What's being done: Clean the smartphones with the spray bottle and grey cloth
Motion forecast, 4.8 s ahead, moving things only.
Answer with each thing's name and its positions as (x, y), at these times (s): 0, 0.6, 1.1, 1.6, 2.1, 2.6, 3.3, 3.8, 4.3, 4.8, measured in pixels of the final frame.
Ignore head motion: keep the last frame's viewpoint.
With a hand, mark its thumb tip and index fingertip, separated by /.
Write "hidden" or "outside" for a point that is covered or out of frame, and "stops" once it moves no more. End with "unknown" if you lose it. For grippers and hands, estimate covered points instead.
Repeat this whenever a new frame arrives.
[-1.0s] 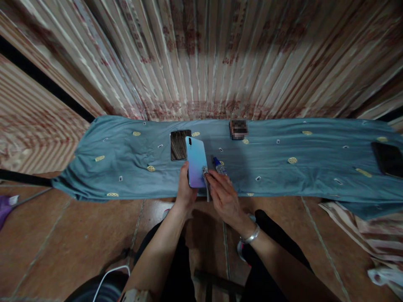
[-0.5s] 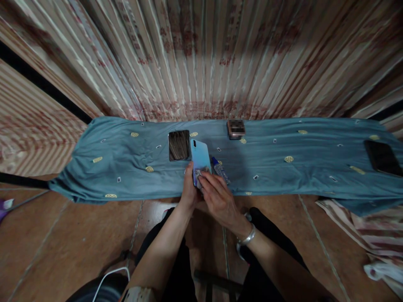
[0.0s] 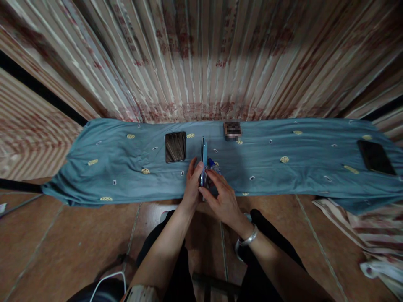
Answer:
blue-purple gradient smartphone: (203, 161) (219, 157) (235, 157) stops
grey cloth: (205, 179) (225, 189) (241, 177) (244, 177) (247, 176) (250, 171) (222, 171) (190, 173) (185, 175) (187, 172)
small clear spray bottle with blue cap: (213, 166) (213, 166) (213, 166) (213, 166) (213, 166) (213, 166) (213, 166) (212, 169) (207, 177) (202, 186)
left hand: (203, 161)/(199, 157) (211, 160)/(205, 154) (222, 168)/(218, 161) (235, 170)/(230, 162) (241, 171)/(232, 161) (243, 174)/(234, 164) (219, 170)/(221, 171) (188, 171)/(189, 170) (185, 174)/(185, 173) (189, 175)/(191, 173)
right hand: (201, 188)/(202, 170) (226, 174)/(222, 176) (243, 165)/(244, 170) unknown

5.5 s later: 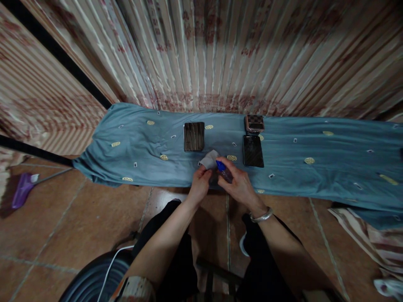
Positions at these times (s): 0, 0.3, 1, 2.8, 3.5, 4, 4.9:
grey cloth: (209, 160) (209, 160) (211, 166) (233, 169) (253, 153) (226, 155) (237, 151)
small clear spray bottle with blue cap: (225, 172) (225, 172) (229, 159) (232, 160) stops
dark green smartphone: (193, 137) (193, 137) (193, 137) hidden (225, 160) (230, 166) (233, 171)
left hand: (215, 170)/(218, 164) (215, 170)/(218, 163) (208, 167)/(209, 163) unknown
right hand: (220, 177)/(215, 159) (220, 177)/(215, 159) (225, 158)/(215, 157) (240, 164)/(238, 160) (258, 151)/(256, 149) (231, 170)/(224, 150) (241, 164)/(239, 143)

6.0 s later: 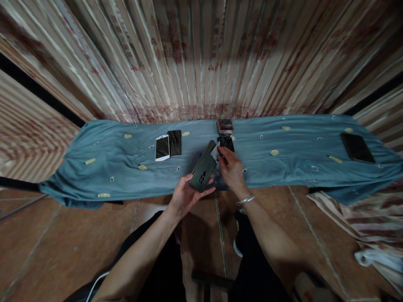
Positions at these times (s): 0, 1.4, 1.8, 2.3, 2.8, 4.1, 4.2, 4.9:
grey cloth: (217, 154) (212, 155) (204, 161) (197, 169) (217, 153) (206, 174) (207, 175) (203, 182)
dark green smartphone: (204, 167) (209, 174) (203, 174) (203, 170) (209, 174) (199, 167) (200, 166) (190, 176)
left hand: (194, 174)/(205, 172) (203, 179)/(210, 174) (199, 179)/(205, 174) (196, 176)/(200, 174) (203, 182)/(211, 174) (192, 174)/(200, 165) (193, 176)/(200, 165) (182, 166)/(195, 170)
right hand: (220, 157)/(216, 147) (218, 159)/(211, 148) (211, 168)/(201, 158) (203, 179)/(192, 168) (222, 158)/(215, 147) (204, 170)/(206, 168) (204, 171)/(206, 168) (196, 176)/(198, 175)

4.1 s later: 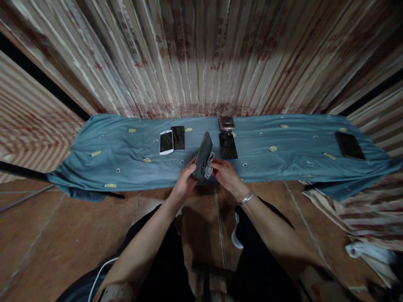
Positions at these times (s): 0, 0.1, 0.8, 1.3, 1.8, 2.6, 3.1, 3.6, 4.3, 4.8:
grey cloth: (209, 166) (210, 167) (206, 173) (205, 184) (203, 190) (209, 174) (199, 175) (206, 171) (208, 157) (210, 159)
dark green smartphone: (203, 158) (205, 157) (194, 167) (188, 164) (193, 163) (194, 166) (196, 167) (199, 168) (209, 177) (204, 175)
left hand: (197, 164)/(204, 157) (198, 165)/(204, 157) (188, 157)/(199, 161) (185, 157)/(194, 156) (198, 163)/(191, 153) (186, 155)/(199, 158) (190, 158)/(203, 161) (190, 159)/(201, 163) (205, 166)/(210, 162) (200, 164)/(206, 165)
right hand: (207, 162)/(208, 161) (207, 162)/(209, 161) (200, 167)/(201, 166) (200, 181)/(201, 179) (198, 182)/(201, 187) (208, 170)/(203, 167) (204, 178)/(194, 174) (210, 172)/(200, 168) (214, 163)/(205, 152) (215, 163)/(206, 152)

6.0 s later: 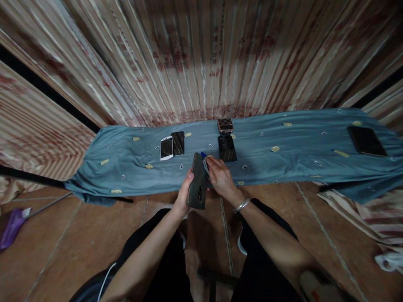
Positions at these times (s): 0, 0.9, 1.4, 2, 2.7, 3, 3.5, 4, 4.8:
grey cloth: (206, 166) (186, 186) (188, 191) (198, 182) (193, 189) (194, 190) (192, 190) (193, 188) (192, 193)
dark green smartphone: (198, 180) (189, 175) (184, 173) (189, 176) (188, 175) (188, 174) stops
right hand: (210, 167)/(202, 157) (192, 194)/(177, 189) (196, 199)/(183, 192) (203, 188)/(191, 180) (200, 192)/(187, 187) (200, 192)/(188, 188) (197, 189)/(187, 186) (199, 189)/(188, 185) (199, 195)/(186, 192)

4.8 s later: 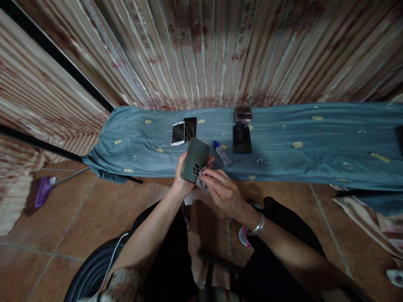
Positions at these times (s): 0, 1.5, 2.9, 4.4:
grey cloth: (202, 180) (207, 172) (212, 158) (227, 158)
dark green smartphone: (195, 161) (202, 165) (214, 172) (216, 163)
left hand: (186, 152)/(205, 152) (195, 154)/(200, 161) (212, 163)/(212, 157) (213, 154)/(215, 152)
right hand: (209, 183)/(197, 179) (212, 180)/(202, 176) (218, 163)/(207, 154) (223, 153)/(220, 150)

